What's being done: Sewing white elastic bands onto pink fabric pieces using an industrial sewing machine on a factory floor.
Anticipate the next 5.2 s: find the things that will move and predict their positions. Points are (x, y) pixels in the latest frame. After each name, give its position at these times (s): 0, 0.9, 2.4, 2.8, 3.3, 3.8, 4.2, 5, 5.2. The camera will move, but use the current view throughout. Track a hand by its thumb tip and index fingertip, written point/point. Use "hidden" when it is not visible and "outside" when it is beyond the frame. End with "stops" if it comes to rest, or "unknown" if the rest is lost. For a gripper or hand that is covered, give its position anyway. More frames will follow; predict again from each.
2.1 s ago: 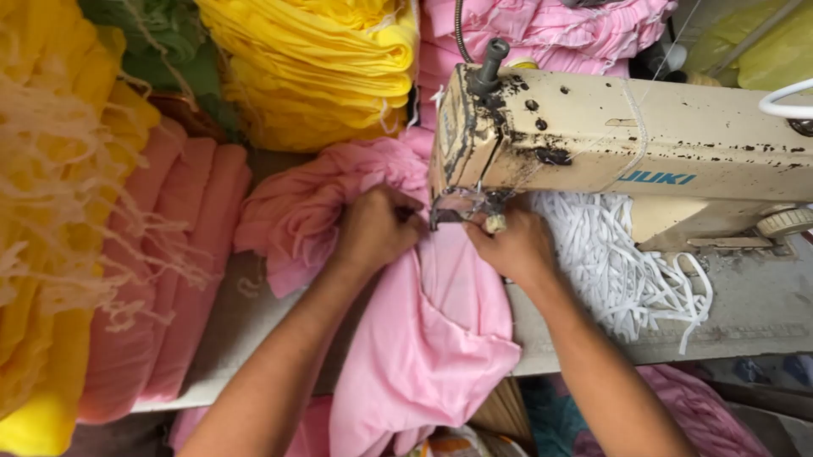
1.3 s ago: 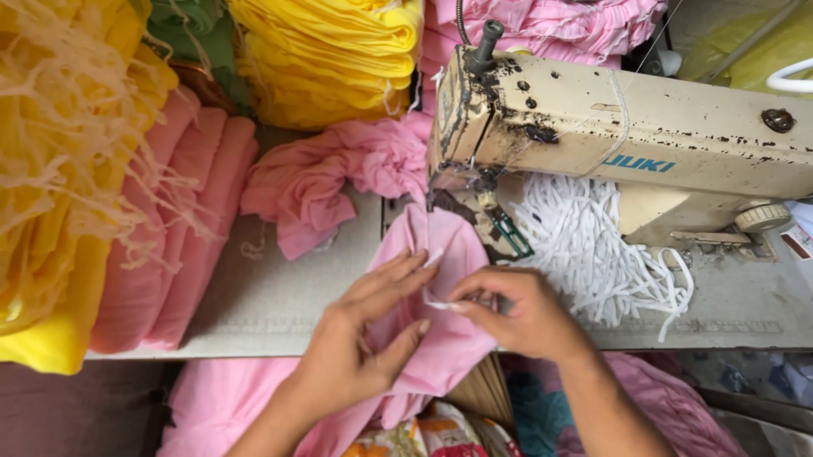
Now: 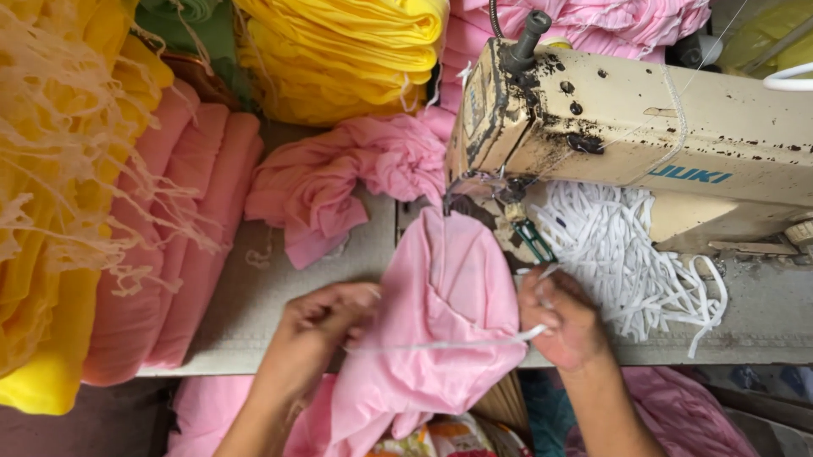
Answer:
pink fabric piece: (434, 324) (434, 324) (434, 306) (435, 315) (445, 313) (417, 301) (399, 285) (370, 288) (380, 286)
white elastic band: (451, 343) (437, 284) (432, 260) (441, 262) (442, 252) (443, 242) (444, 234) (422, 220) (422, 220)
green thread snips: (533, 241) (533, 241) (533, 241) (533, 241) (533, 241) (539, 239) (544, 235) (556, 226) (556, 226)
left hand: (366, 303)/(379, 295) (446, 281)/(451, 268) (427, 226)/(438, 221) (434, 220)/(438, 222) (487, 259)/(464, 204) (452, 243)/(453, 222) (440, 238)/(451, 228) (467, 323)/(461, 292) (489, 338)/(490, 312)
right hand: (541, 288)/(528, 285) (455, 283)/(449, 274) (475, 232)/(452, 229) (489, 232)/(474, 218) (720, 263)/(718, 250) (527, 241)/(537, 218) (540, 222)/(538, 212) (503, 300)/(507, 266) (491, 304)/(487, 289)

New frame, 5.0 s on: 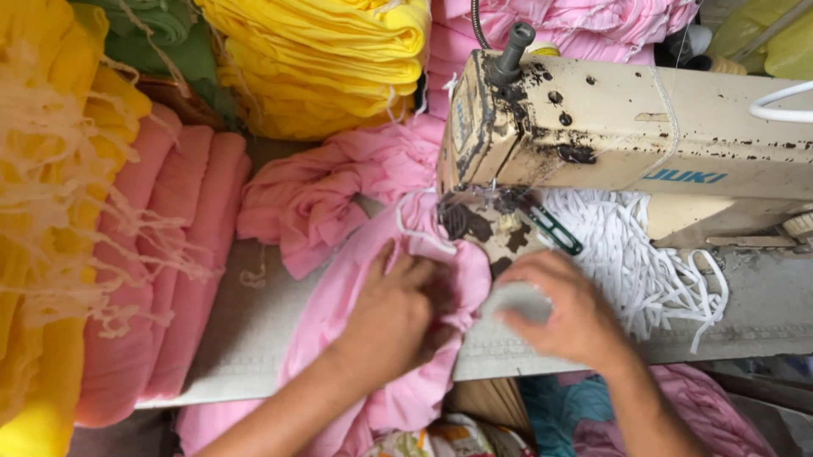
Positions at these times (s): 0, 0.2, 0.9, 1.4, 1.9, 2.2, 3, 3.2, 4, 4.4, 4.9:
pink fabric piece: (362, 311) (368, 307) (307, 293) (316, 285) (329, 305) (343, 327) (343, 299) (334, 297) (353, 276) (348, 298) (345, 347)
white elastic band: (413, 231) (413, 231) (424, 246) (432, 258) (432, 269) (448, 296) (429, 326) (427, 305) (423, 255) (437, 342) (433, 286)
left hand: (464, 336)/(457, 304) (487, 353)/(487, 327) (417, 235)/(437, 227) (427, 337)/(429, 322) (438, 352)/(419, 361) (437, 429)/(472, 380) (436, 304)/(451, 274) (433, 282)/(452, 257) (455, 369)/(454, 346) (435, 287)/(421, 284) (447, 430)/(468, 393)
right hand: (501, 309)/(503, 274) (489, 314)/(483, 300) (380, 369)/(402, 332) (443, 363)/(449, 363) (443, 375)/(446, 380) (473, 381)/(472, 314) (462, 367)/(446, 367) (463, 346)/(447, 340) (442, 349)/(434, 329) (448, 388)/(450, 376) (464, 378)/(446, 366)

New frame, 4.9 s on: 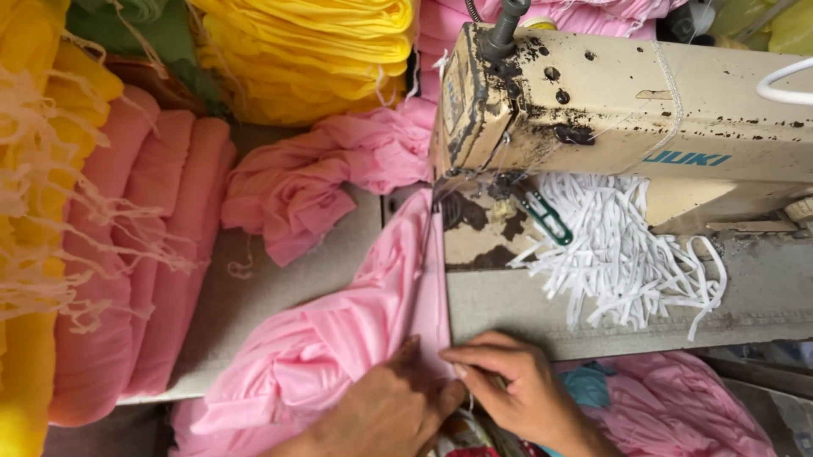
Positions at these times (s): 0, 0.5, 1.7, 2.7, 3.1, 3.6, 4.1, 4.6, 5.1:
pink fabric piece: (337, 336) (337, 287) (333, 291) (348, 289) (336, 290) (323, 306) (350, 316) (344, 300) (345, 273)
white elastic band: (426, 273) hidden hidden hidden hidden (407, 239) (442, 290) (414, 255) hidden
left hand: (441, 418)/(462, 380) (432, 302)/(450, 279) (434, 290)/(429, 278) (422, 316)/(450, 301) (412, 268)/(442, 255) (382, 251)/(385, 253) (431, 415)/(457, 369) (464, 382)/(390, 375) (429, 279)/(447, 256)
right hand: (457, 365)/(439, 354) (456, 353)/(442, 350) (443, 369)/(447, 366) (452, 385)/(437, 382) (448, 313)/(439, 309) (423, 303)/(408, 268) (464, 360)/(476, 383) (460, 370)/(447, 352) (450, 331)/(437, 326)

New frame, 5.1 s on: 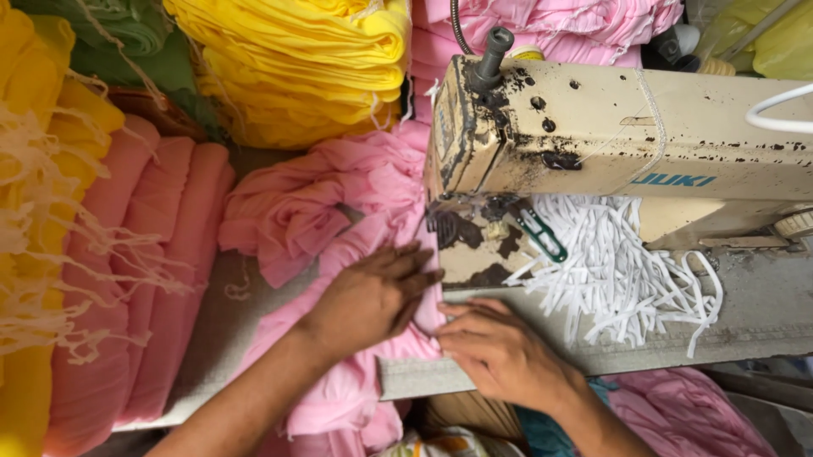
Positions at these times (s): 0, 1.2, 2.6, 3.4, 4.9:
pink fabric piece: (343, 292) (336, 329) (326, 260) (319, 268) (319, 268)
left hand: (426, 298)/(444, 274) (414, 331)/(443, 295) (362, 258)/(385, 245) outside (436, 376)/(438, 355)
right hand: (448, 351)/(435, 346) (459, 434)/(448, 423) (413, 369)/(402, 313) outside/(379, 395) (521, 346)/(525, 355)

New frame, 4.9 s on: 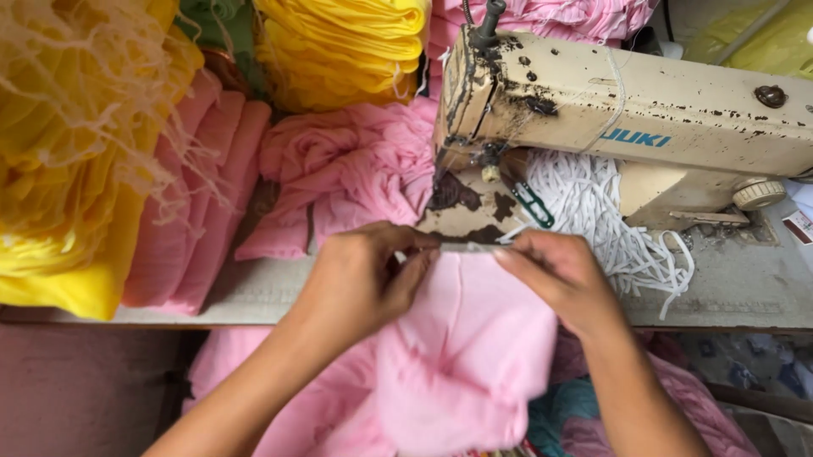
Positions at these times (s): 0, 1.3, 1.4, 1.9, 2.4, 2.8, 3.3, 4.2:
pink fabric piece: (457, 349) (442, 280) (442, 280) (442, 280) (442, 280) (442, 280) (442, 280) (445, 274)
white elastic band: hidden (478, 229) (427, 248) (407, 241) (436, 287) (433, 303) (436, 266) (426, 240)
left hand: (429, 259)/(432, 247) (445, 256)/(444, 229) (433, 267)/(429, 240) (258, 216)/(262, 205) (352, 242)/(357, 233) (427, 271)/(437, 253) (441, 251)/(443, 234) (431, 212)/(429, 193)
right hand: (500, 256)/(504, 269) (486, 235)/(479, 228) (440, 263)/(432, 245) (533, 269)/(529, 257) (532, 255)/(526, 249) (434, 281)/(435, 273) (443, 245)/(437, 237) (444, 214)/(439, 204)

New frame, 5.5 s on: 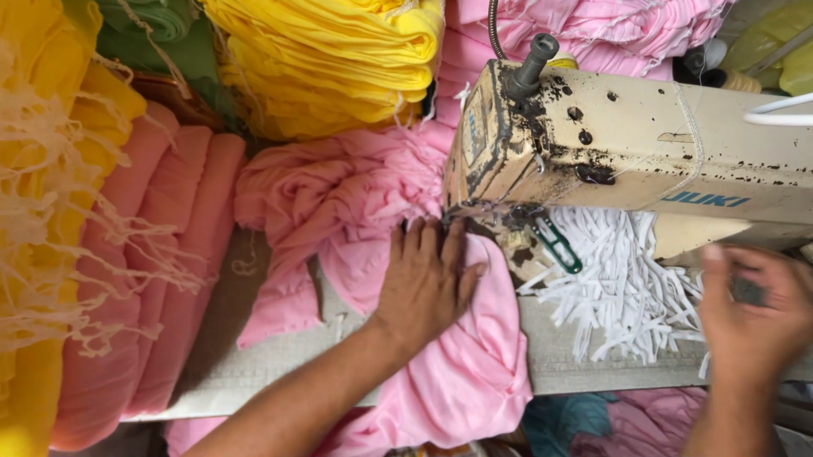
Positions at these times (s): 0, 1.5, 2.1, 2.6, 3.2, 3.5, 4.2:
pink fabric piece: (451, 349) (414, 328) (424, 328) (380, 344) (323, 315) stops
green thread snips: (556, 246) (556, 246) (556, 246) (556, 246) (550, 236) (524, 240) (465, 248)
left hand: (482, 264)/(458, 219) (444, 269)/(463, 252) (462, 357)/(453, 316) (290, 349)/(308, 325) (461, 266)/(450, 247) (436, 241)/(434, 237) (426, 241)/(421, 240)
right hand: (712, 246)/(730, 249) (489, 251)/(504, 239) (521, 305)/(526, 253) (462, 376)/(456, 365) (539, 265)/(547, 245) (538, 224)/(540, 215) (461, 262)/(464, 245)

